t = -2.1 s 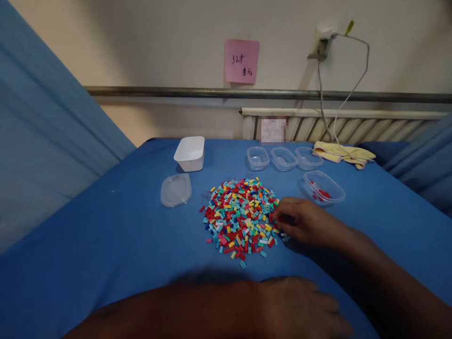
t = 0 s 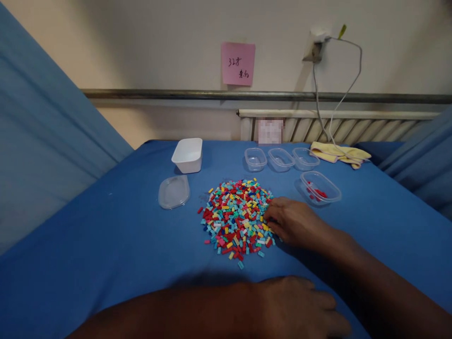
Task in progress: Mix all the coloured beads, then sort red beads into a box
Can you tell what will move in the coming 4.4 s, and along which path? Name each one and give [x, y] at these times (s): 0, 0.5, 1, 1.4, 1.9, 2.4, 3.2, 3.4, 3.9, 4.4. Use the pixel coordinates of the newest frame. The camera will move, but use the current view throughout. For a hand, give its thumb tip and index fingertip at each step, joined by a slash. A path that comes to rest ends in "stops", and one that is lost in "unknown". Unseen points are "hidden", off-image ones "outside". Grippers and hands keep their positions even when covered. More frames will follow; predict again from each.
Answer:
right hand: [269, 222]/[271, 227] [276, 246]/[273, 252] [269, 251]/[274, 259] [307, 191]/[301, 188] [263, 242]/[257, 247] [264, 241]/[260, 248] [259, 249]/[257, 255] [262, 249]/[258, 254] [256, 249]/[254, 257] [257, 245]/[260, 251]

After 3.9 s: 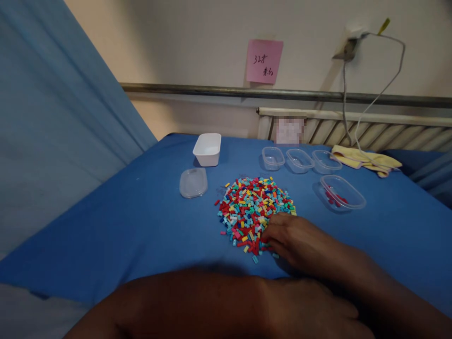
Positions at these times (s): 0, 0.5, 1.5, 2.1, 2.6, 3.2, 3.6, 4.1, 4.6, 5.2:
small bunch of red beads: hidden hidden hidden hidden hidden [277, 239] [280, 246] [285, 257] hidden hidden
left hand: outside outside outside/[338, 334] outside outside outside outside outside outside outside
right hand: [271, 243]/[268, 250] [272, 240]/[274, 246] [349, 179]/[342, 174] [275, 250]/[272, 256] [262, 250]/[258, 257] [282, 237]/[274, 239] [281, 241]/[277, 248] [288, 254]/[291, 267] [289, 256]/[293, 268] [291, 248]/[288, 257]

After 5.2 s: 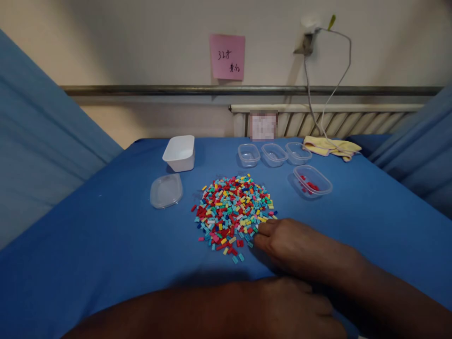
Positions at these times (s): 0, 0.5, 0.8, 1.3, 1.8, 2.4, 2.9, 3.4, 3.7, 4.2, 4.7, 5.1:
left hand: outside outside outside [231, 260]/[239, 252] [246, 244]/[242, 250] [243, 245]/[241, 246] [250, 244]/[247, 247] [244, 231]/[247, 236] [280, 190]/[280, 192] [271, 177]/[271, 179] [223, 249]/[228, 248] [229, 253]/[232, 253]
right hand: [269, 246]/[267, 256] [316, 175]/[311, 172] [281, 203]/[274, 204] [255, 234]/[256, 238] [259, 239]/[263, 245] [263, 240]/[260, 244] [265, 228]/[262, 231] [266, 222]/[264, 222] [311, 172]/[305, 169] [303, 181]/[296, 180] [247, 253]/[237, 254] [264, 236]/[255, 240]

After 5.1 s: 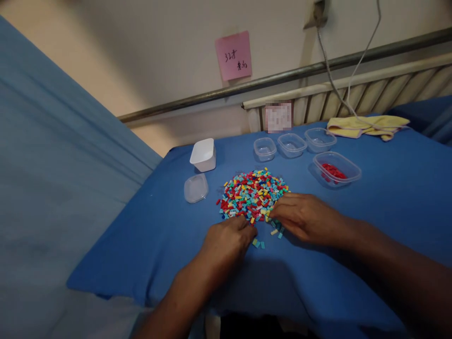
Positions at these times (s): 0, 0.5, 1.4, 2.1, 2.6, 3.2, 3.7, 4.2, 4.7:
small bunch of red beads: hidden hidden [277, 192] [342, 144] hidden hidden hidden hidden hidden
left hand: [249, 236]/[252, 237] [253, 235]/[254, 237] [275, 195]/[276, 193] [270, 204]/[275, 203] [256, 206]/[260, 212] [246, 215]/[246, 220] [246, 226]/[245, 226] [248, 216]/[248, 224] unknown
right hand: [279, 222]/[271, 226] [274, 230]/[270, 232] [275, 192]/[264, 190] [331, 150]/[333, 146] [339, 159]/[334, 152] [282, 213]/[278, 215] [272, 230]/[266, 227] [261, 244]/[261, 244] [271, 218]/[262, 221]

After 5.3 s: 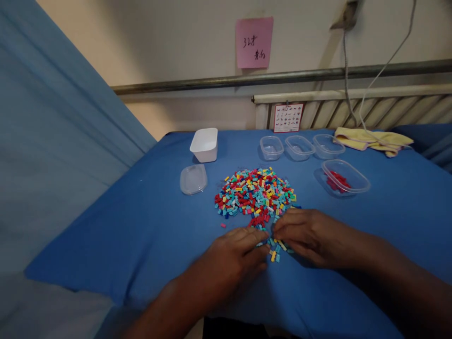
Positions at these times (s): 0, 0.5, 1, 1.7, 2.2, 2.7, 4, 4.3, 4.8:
small bunch of red beads: hidden hidden hidden hidden hidden [248, 212] [252, 207] [252, 203] [253, 204]
left hand: [265, 264]/[270, 254] [256, 224]/[258, 230] [246, 230]/[254, 227] [246, 226]/[246, 232] [254, 228]/[256, 232] [246, 223]/[250, 223] [257, 210]/[254, 207] [256, 205]/[252, 201] [256, 205]/[253, 201]
right hand: [286, 244]/[275, 249] [287, 237]/[280, 239] [280, 220]/[272, 220] [273, 226]/[271, 225] [268, 230]/[268, 227] [273, 225]/[273, 228] [267, 224]/[263, 227] [266, 223]/[262, 226] [265, 227]/[261, 228]

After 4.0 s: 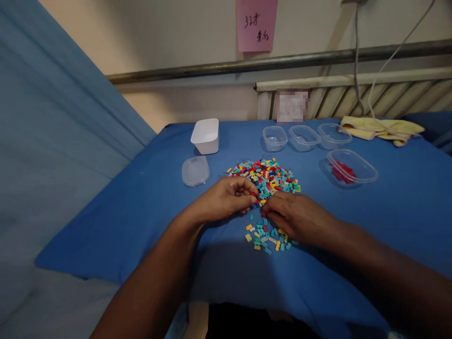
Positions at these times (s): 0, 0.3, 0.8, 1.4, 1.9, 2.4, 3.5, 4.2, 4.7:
small bunch of red beads: [254, 198] [254, 193] [255, 194] [257, 195] [253, 190] [335, 150] hidden hidden hidden
small bunch of red beads: [265, 213] [265, 211] [264, 213] [301, 182] [334, 152] hidden hidden hidden hidden
left hand: [260, 200]/[256, 197] [259, 195]/[255, 191] [259, 195]/[256, 192] [260, 196]/[256, 193] [261, 193]/[253, 191] [343, 156]/[336, 154] unknown
right hand: [270, 215]/[265, 217] [268, 213]/[265, 216] [268, 217]/[263, 219] [270, 217]/[269, 221] [332, 158]/[327, 158] [366, 144]/[352, 144] [297, 215]/[296, 221] [304, 180]/[291, 176] [356, 157]/[350, 153]

